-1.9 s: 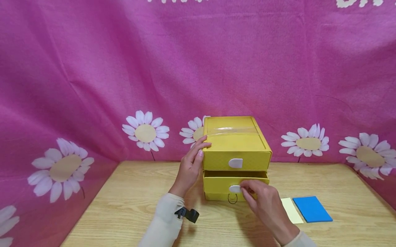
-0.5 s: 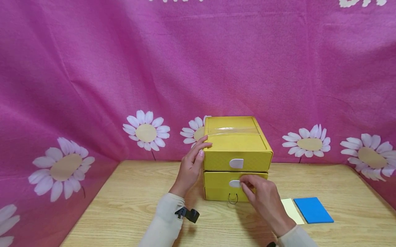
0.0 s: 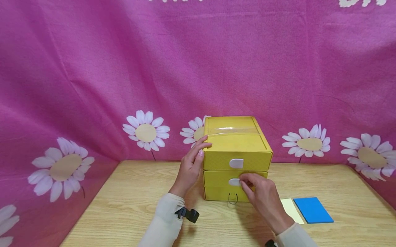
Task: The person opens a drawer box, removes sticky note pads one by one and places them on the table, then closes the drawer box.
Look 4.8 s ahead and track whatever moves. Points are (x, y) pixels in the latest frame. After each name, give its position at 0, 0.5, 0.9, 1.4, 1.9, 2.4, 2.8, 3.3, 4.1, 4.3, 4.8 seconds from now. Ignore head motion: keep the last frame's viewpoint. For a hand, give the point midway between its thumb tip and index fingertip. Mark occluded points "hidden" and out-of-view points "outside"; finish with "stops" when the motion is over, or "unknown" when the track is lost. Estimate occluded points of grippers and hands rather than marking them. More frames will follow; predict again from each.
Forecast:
right hand: (241, 179) (241, 178) (241, 178) (241, 177) (241, 177) (241, 177) (241, 178) (241, 179) (240, 182) (240, 186) (238, 194)

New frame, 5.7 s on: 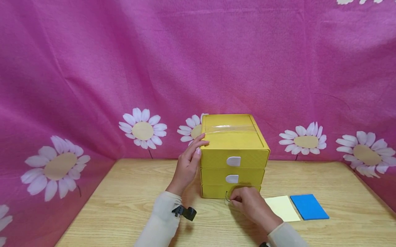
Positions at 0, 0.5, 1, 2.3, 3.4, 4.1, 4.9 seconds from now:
yellow drawer with black loop handle: (231, 191) (231, 191) (231, 192) (231, 197) (233, 202) (233, 206) (234, 208)
right hand: (232, 198) (232, 198) (233, 198) (237, 206) (241, 214) (242, 220) (240, 226)

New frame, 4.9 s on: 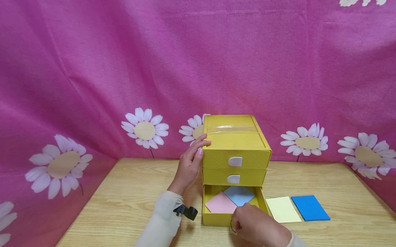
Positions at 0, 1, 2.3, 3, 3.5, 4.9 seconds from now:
pink sticky note pad: (221, 204) (221, 204) (221, 204) (221, 204) (221, 204) (210, 204)
right hand: (241, 226) (242, 230) (234, 220) (221, 199) (219, 200) (218, 205)

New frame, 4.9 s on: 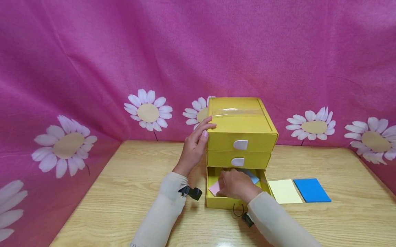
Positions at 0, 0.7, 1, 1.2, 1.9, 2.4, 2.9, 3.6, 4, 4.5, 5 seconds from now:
pink sticky note pad: (217, 188) (216, 189) (216, 189) (216, 189) (218, 184) (219, 182) (219, 182) (220, 180) (223, 180) (234, 183) (249, 187)
right hand: (221, 188) (222, 184) (223, 182) (223, 182) (221, 186) (221, 184) (221, 182) (221, 178) (224, 178) (236, 182) (251, 186)

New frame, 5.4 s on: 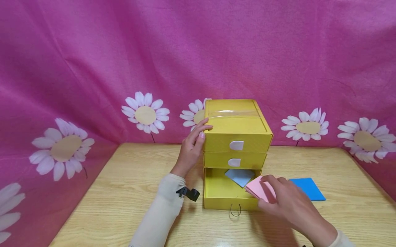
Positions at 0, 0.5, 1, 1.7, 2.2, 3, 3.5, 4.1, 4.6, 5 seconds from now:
pink sticky note pad: (260, 189) (277, 193) (285, 197) (290, 205) (289, 209) (288, 212) stops
right hand: (260, 188) (275, 191) (283, 195) (287, 206) (287, 210) (287, 214) stops

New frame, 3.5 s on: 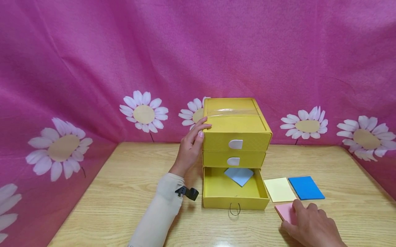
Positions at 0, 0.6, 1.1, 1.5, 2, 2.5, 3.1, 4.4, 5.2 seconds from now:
pink sticky note pad: (288, 214) (287, 214) (287, 214) (288, 214) (288, 214) (288, 214) (286, 223) stops
right hand: (286, 217) (284, 215) (284, 214) (284, 215) (284, 215) (284, 214) (281, 205) (258, 189) (245, 182)

